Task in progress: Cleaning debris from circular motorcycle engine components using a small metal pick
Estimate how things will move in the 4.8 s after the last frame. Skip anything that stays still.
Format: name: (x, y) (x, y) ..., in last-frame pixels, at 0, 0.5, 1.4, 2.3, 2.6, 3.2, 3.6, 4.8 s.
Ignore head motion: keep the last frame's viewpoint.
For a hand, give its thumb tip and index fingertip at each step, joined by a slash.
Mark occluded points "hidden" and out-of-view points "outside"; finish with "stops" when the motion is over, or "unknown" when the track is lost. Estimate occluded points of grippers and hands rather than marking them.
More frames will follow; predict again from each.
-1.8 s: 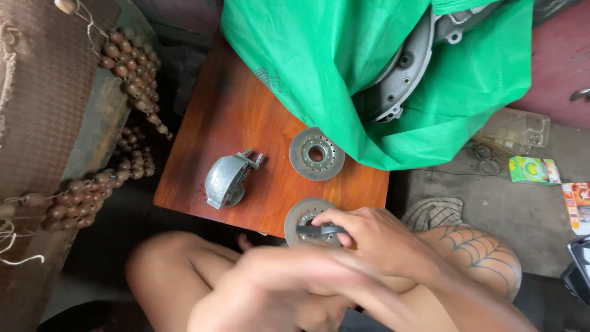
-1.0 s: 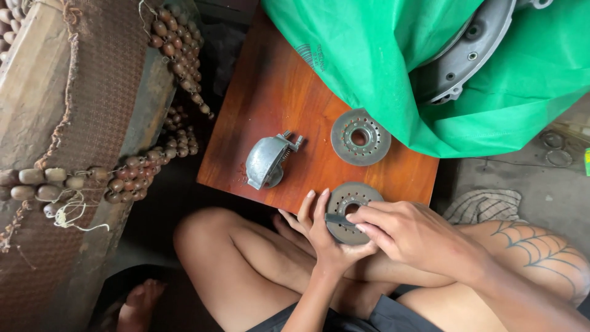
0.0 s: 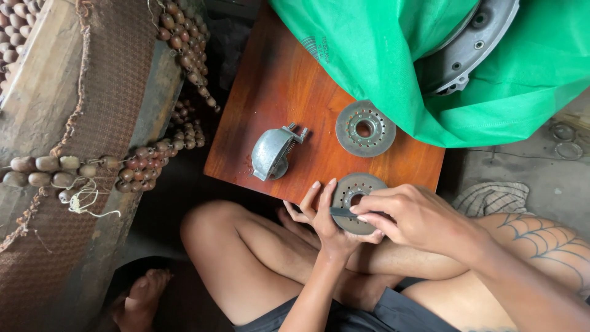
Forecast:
flat dark metal scraping tool: (358, 215) (362, 219) (356, 184) (364, 179) (366, 177) (375, 172) (365, 181) (358, 186)
left hand: (397, 236)/(336, 181) (392, 231)/(337, 178) (368, 213)/(362, 199) (365, 214)/(355, 201) (365, 213)/(357, 193) (385, 233)/(356, 186) (378, 227)/(362, 195) (363, 211)/(360, 194)
right hand: (370, 218)/(370, 224) (371, 223)/(365, 221) (362, 197)/(365, 200) (367, 191)/(369, 194) (372, 190)/(367, 181) (384, 185)/(379, 175) (372, 197)/(367, 188) (370, 201)/(363, 188)

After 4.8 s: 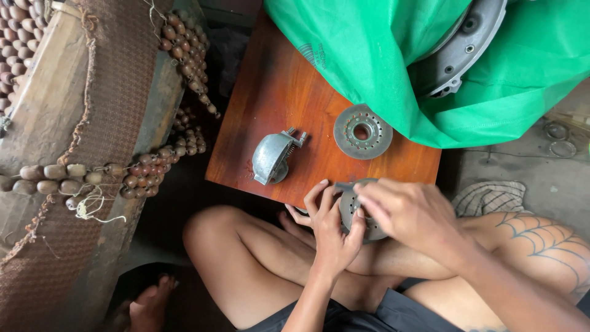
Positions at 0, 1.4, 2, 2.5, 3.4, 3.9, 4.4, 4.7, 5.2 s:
flat dark metal scraping tool: (358, 188) (365, 183) (354, 200) (363, 184) (350, 206) (359, 191) (366, 182) stops
left hand: (363, 212)/(360, 196) (365, 211)/(358, 199) (363, 211)/(360, 199) (365, 211)/(358, 200) (365, 211)/(358, 198) (365, 212)/(360, 199) (363, 211)/(359, 196) (360, 209)/(358, 195) (374, 221)/(362, 197)
right hand: (369, 202)/(362, 191) (370, 200)/(365, 191) (368, 205)/(361, 196) (370, 203)/(367, 189) (366, 207)/(361, 197) (371, 207)/(364, 196) (374, 202)/(369, 188) (381, 194)/(376, 186) (373, 198)/(368, 190)

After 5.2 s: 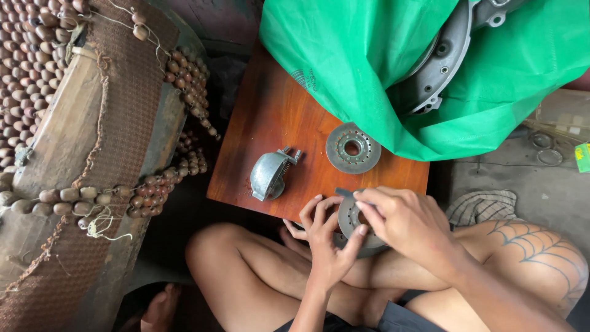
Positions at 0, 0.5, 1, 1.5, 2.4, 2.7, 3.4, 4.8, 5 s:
flat dark metal scraping tool: (358, 196) (354, 207) (350, 214) (356, 199) (351, 215) (351, 220) (367, 200) (376, 225) (378, 227)
left hand: (367, 232)/(355, 210) (372, 236)/(355, 208) (362, 229)/(357, 209) (363, 230)/(356, 208) (363, 228)/(356, 211) (363, 229)/(356, 208) (387, 249)/(358, 203) stops
right hand: (364, 210)/(359, 202) (366, 218)/(360, 208) (363, 219)/(357, 211) (363, 216)/(359, 206) (362, 218)/(356, 209) (362, 221)/(355, 212) (375, 215)/(368, 205) (381, 234)/(374, 226) (383, 234)/(377, 225)

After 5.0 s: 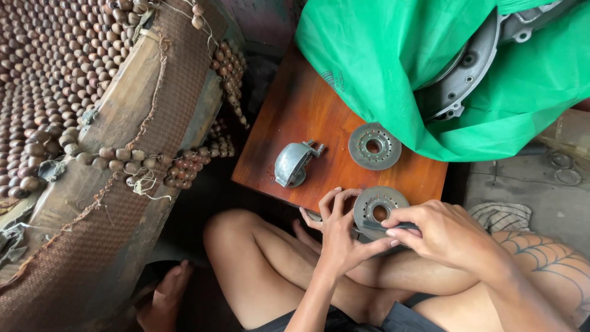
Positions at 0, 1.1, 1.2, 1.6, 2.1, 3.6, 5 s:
flat dark metal scraping tool: (390, 227) (416, 236) (411, 238) (402, 227) (400, 224) (412, 214) (399, 207)
left hand: (396, 243)/(376, 207) (399, 249)/(372, 199) (399, 249)/(372, 200) (398, 247)/(372, 200) (398, 244)/(372, 200) (404, 254)/(370, 212) (404, 240)/(365, 186)
right hand: (395, 233)/(389, 226) (409, 246)/(408, 234) (409, 245)/(406, 234) (399, 237)/(398, 227) (399, 235)/(398, 228) (408, 223)/(405, 213) (399, 216)/(393, 214)

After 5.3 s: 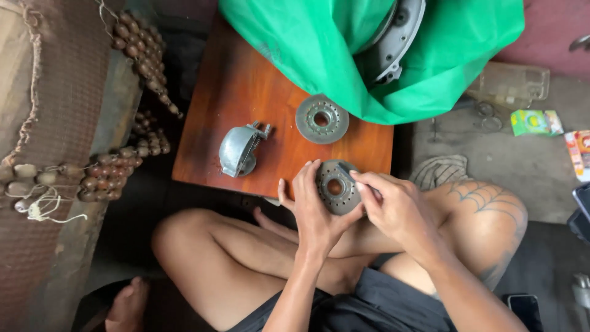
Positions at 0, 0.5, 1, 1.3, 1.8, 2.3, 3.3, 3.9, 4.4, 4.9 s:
flat dark metal scraping tool: (360, 180) (362, 177) (363, 182) (364, 181) (362, 185) (368, 184) (362, 184) (362, 184) (359, 193) (360, 179)
left hand: (370, 206)/(322, 165) (366, 192)/(320, 159) (364, 188)/(315, 157) (366, 192)/(317, 159) (363, 188)/(314, 157) (366, 191)/(315, 158) (361, 190)/(315, 158) (366, 195)/(316, 160) (366, 195)/(315, 159) (365, 198)/(309, 162)
right hand: (362, 191)/(353, 189) (363, 187)/(359, 176) (363, 190)/(359, 178) (366, 191)/(361, 184) (368, 193)/(359, 195) (370, 192)/(361, 188) (369, 197)/(367, 205) (371, 199)/(363, 190) (370, 200)/(363, 189) (367, 190)/(355, 187)

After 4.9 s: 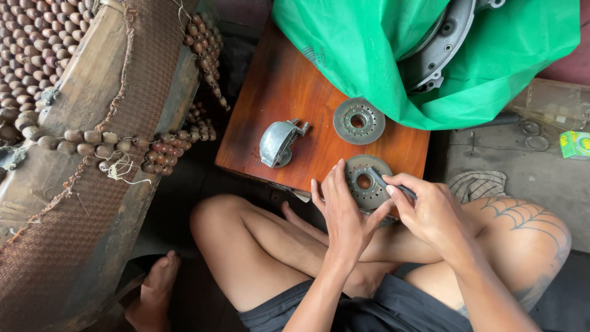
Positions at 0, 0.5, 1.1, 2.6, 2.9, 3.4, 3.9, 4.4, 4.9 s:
flat dark metal scraping tool: (391, 183) (403, 183) (386, 186) (382, 182) (379, 178) (379, 175) (377, 175) (385, 178) (387, 184)
left hand: (395, 202)/(342, 162) (364, 223)/(332, 193) (387, 213)/(351, 162) (391, 205)/(342, 168) (391, 205)/(342, 166) (387, 209)/(343, 165) (385, 210)/(344, 165) (390, 210)/(343, 166) (391, 209)/(343, 165)
right hand: (397, 194)/(385, 191) (397, 191)/(394, 174) (396, 202)/(385, 183) (393, 200)/(379, 178) (392, 194)/(376, 176) (389, 190)/(379, 174) (388, 189)/(379, 177) (393, 191)/(378, 181) (397, 201)/(380, 182)

